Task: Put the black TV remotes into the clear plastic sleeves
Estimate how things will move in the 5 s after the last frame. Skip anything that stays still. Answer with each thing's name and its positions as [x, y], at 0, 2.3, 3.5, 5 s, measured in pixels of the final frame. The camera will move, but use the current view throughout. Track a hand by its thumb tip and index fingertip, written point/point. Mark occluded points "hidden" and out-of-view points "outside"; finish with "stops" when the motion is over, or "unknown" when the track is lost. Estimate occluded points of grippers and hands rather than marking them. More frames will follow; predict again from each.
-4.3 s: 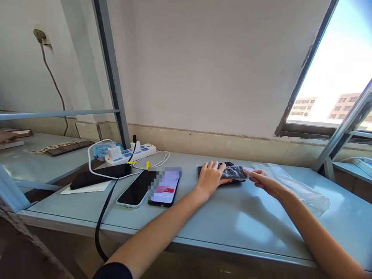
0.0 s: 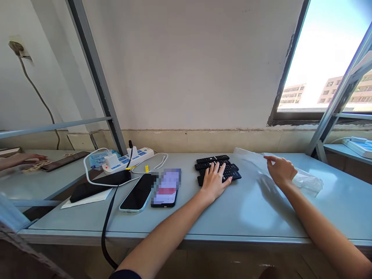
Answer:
black TV remote: [221, 177] hidden [247, 154] [246, 147]
clear plastic sleeve: [259, 161] [242, 183] [203, 182] [202, 184]
left hand: [230, 178]/[224, 164] [224, 177]/[231, 180] [215, 177]/[225, 171] [224, 178]/[225, 176]

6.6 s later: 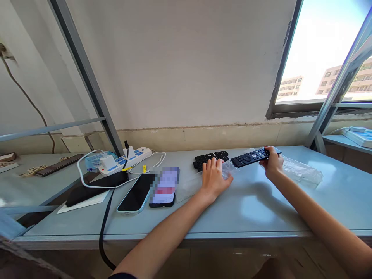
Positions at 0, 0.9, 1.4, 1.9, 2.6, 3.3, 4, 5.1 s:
black TV remote: [253, 157] [243, 163] [240, 167] [233, 173] [232, 164] [221, 174] [232, 164] [212, 178]
clear plastic sleeve: [202, 179] [200, 183] [199, 183] [198, 181] [201, 184] [206, 181] [224, 170] [221, 177]
left hand: [229, 175]/[223, 164] [234, 179]/[224, 174] [231, 178]/[224, 174] [230, 178]/[226, 169] [229, 175]/[224, 167] [234, 177]/[230, 166] [227, 175]/[224, 162] [235, 184]/[233, 169]
right hand: [265, 149]/[266, 149] [254, 144]/[249, 150] [246, 154]/[236, 157] [236, 169]/[225, 164] [246, 151]/[235, 152] [231, 169]/[225, 168] [246, 151]/[238, 151] [233, 177]/[227, 172]

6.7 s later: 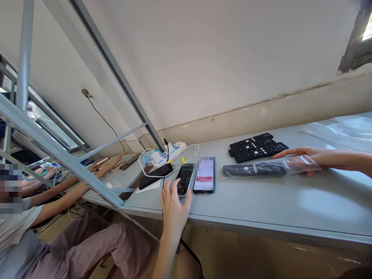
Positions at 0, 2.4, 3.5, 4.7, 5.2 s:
clear plastic sleeve: [270, 167] [259, 167] stops
left hand: [185, 189]/[180, 180] [353, 230]/[331, 224] [186, 186]/[183, 178] [313, 196]/[302, 191] [314, 197]/[299, 192]
right hand: [284, 166]/[273, 161] [290, 145]/[286, 148] [290, 140]/[289, 146] unknown

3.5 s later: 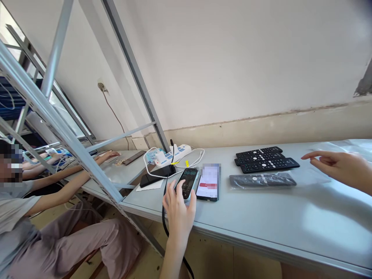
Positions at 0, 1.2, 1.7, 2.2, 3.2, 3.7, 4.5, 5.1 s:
left hand: [190, 190]/[187, 182] [327, 219]/[314, 212] [328, 221]/[311, 213] [330, 221]/[312, 217] [320, 219]/[305, 214] [317, 217]/[305, 214] [315, 215]/[306, 213] [314, 214]/[305, 213]

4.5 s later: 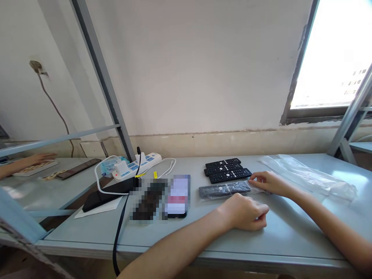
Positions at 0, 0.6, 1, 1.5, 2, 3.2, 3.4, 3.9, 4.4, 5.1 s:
clear plastic sleeve: [230, 190] [230, 190] [230, 190] [230, 190] [230, 190] [230, 190] [230, 190] [230, 190] [230, 190] [238, 192]
left hand: [263, 219]/[257, 217] [263, 218]/[257, 218] [263, 218]/[257, 217] [263, 219]/[257, 217] [265, 219]/[258, 217] [263, 219]/[259, 216] [264, 219]/[259, 216] [263, 219]/[258, 216] [258, 204]/[254, 193] [245, 197]/[250, 183]
right hand: [247, 181]/[251, 187] [247, 180]/[250, 186] [246, 179]/[250, 186] [247, 180]/[250, 186] [245, 180]/[250, 187] [246, 180]/[251, 187] [246, 179]/[250, 186] [246, 179]/[250, 186] [246, 178]/[251, 185] [250, 191]/[254, 194]

